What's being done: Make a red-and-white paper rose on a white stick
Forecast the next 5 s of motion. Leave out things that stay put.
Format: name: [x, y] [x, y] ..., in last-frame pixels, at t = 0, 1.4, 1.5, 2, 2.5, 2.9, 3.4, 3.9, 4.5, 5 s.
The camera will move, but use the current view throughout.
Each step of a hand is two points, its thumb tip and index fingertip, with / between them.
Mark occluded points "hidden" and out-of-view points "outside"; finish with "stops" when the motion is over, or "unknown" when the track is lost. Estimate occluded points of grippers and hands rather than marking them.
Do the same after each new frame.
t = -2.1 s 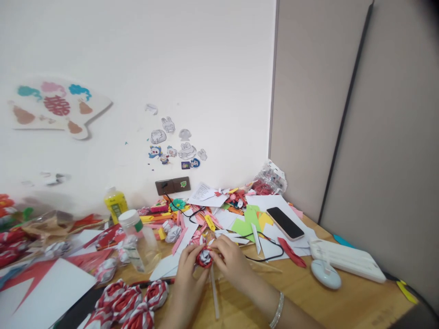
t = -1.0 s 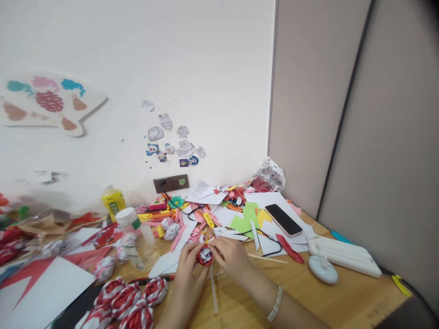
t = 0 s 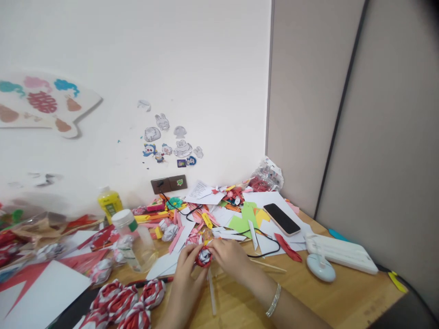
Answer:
thin wooden skewer: [248, 259] [245, 250] [245, 250] [243, 253] [241, 251] [244, 254] [244, 256] [244, 257] [242, 254] [245, 249]
left hand: [205, 261]/[205, 245] [203, 261]/[204, 244] [203, 261]/[204, 244] [201, 263]/[205, 245] [200, 264]/[204, 246] [198, 262]/[196, 245] [197, 261]/[189, 243] [201, 264]/[197, 247] [200, 261]/[198, 246] [201, 261]/[203, 245]

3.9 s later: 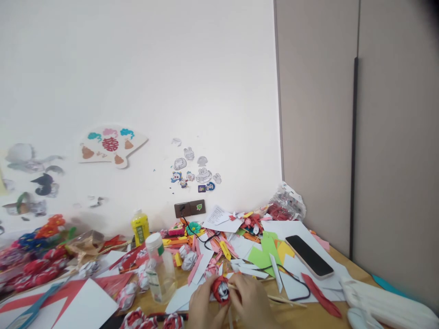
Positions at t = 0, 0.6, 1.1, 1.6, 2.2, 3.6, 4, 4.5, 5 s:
thin wooden skewer: [268, 296] [265, 292] [269, 286] [269, 286] [269, 285] [267, 285] [267, 286] stops
left hand: [221, 299]/[217, 278] [220, 295]/[218, 276] [222, 295]/[224, 275] [224, 299]/[227, 279] stops

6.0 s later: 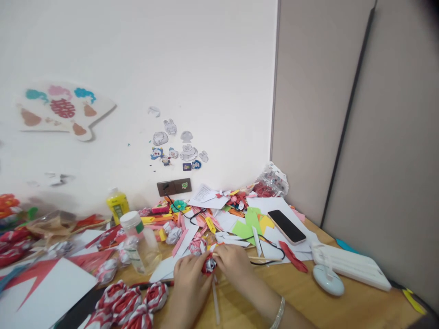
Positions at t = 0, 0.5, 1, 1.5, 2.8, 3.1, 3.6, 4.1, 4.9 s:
red-and-white paper rose: [209, 264] [209, 263] [198, 258] [197, 256] [188, 252] stops
yellow hot glue gun: [212, 246] [212, 246] [212, 246] [217, 251] [217, 252] [216, 255] [214, 254] [214, 254] [211, 261]
left hand: [206, 272]/[210, 254] [208, 271]/[209, 252] [207, 260]/[198, 250] [204, 259]/[197, 245] [192, 257]/[187, 243] stops
right hand: [214, 254]/[216, 258] [217, 254]/[214, 254] [221, 251]/[212, 248] [228, 251]/[221, 239] [216, 258]/[218, 257] [213, 260]/[218, 259] [214, 257]/[218, 257] [212, 256]/[219, 256] [215, 255]/[220, 260]

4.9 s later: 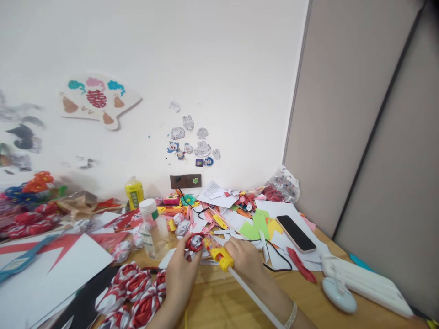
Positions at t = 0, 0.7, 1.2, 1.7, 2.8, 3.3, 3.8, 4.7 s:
red-and-white paper rose: [194, 244] [215, 254] [213, 254] [204, 244] [216, 253] [210, 241] [222, 244] [198, 242]
yellow hot glue gun: [219, 254] [235, 234] [243, 229] hidden [237, 236] [242, 232] [242, 232] [232, 243]
left hand: [200, 246]/[193, 234] [217, 261]/[214, 245] [215, 260]/[213, 244] [213, 245]/[206, 238] [220, 261]/[217, 245] [215, 252]/[206, 235] [220, 258]/[214, 246] [201, 247]/[197, 233]
right hand: [223, 249]/[227, 254] [225, 241]/[230, 230] [233, 233]/[236, 227] unknown

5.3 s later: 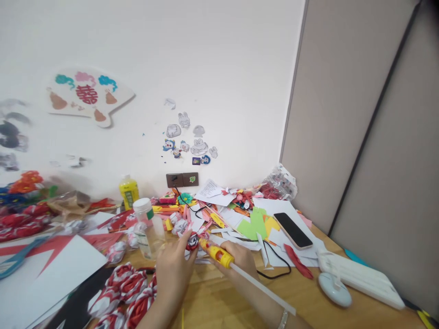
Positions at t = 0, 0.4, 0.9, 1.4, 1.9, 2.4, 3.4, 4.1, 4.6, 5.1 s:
red-and-white paper rose: [192, 242] [192, 242] [192, 241] [191, 242] [192, 242] [191, 242] [210, 251] stops
yellow hot glue gun: [217, 252] [218, 252] [216, 256] [211, 261] [213, 259] [212, 258] [229, 236] [229, 234] stops
left hand: [192, 244]/[189, 231] [192, 243]/[189, 232] [193, 243]/[188, 232] [192, 244]/[188, 233] [192, 245]/[188, 234] [191, 244]/[188, 234] [212, 258]/[210, 240] stops
right hand: [213, 257]/[219, 254] [215, 255]/[219, 254] [214, 254]/[219, 256] [209, 258]/[216, 257] [212, 255]/[217, 257] [215, 253]/[218, 257] [220, 246]/[224, 234] [222, 246]/[222, 238] [223, 245]/[223, 237] [223, 242]/[223, 233]

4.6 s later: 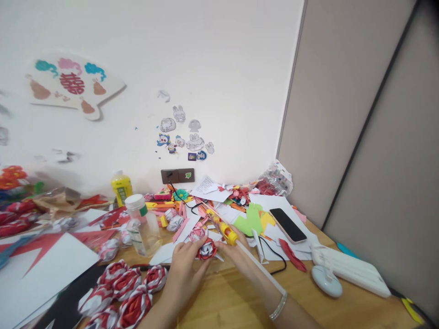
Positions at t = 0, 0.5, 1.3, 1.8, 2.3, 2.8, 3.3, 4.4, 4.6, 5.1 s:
red-and-white paper rose: [207, 249] [208, 247] [207, 240] [209, 239] [201, 235] [196, 241] [197, 244] [192, 243] stops
yellow hot glue gun: [226, 230] [227, 230] [230, 227] [233, 227] [227, 233] [234, 231] [231, 234] [217, 245] stops
left hand: [208, 256]/[207, 238] [208, 254]/[207, 237] [208, 249]/[204, 231] [206, 247]/[206, 233] [198, 237]/[192, 233] [194, 236]/[193, 232] [194, 238]/[195, 234] [193, 235]/[191, 235] stops
right hand: [218, 241]/[219, 233] [219, 238]/[219, 229] [218, 233]/[220, 228] [221, 230]/[225, 224] [213, 240]/[217, 232] [219, 232]/[222, 227] [220, 238]/[220, 236] [213, 253]/[219, 253] [213, 251]/[222, 254] [213, 251]/[225, 256]

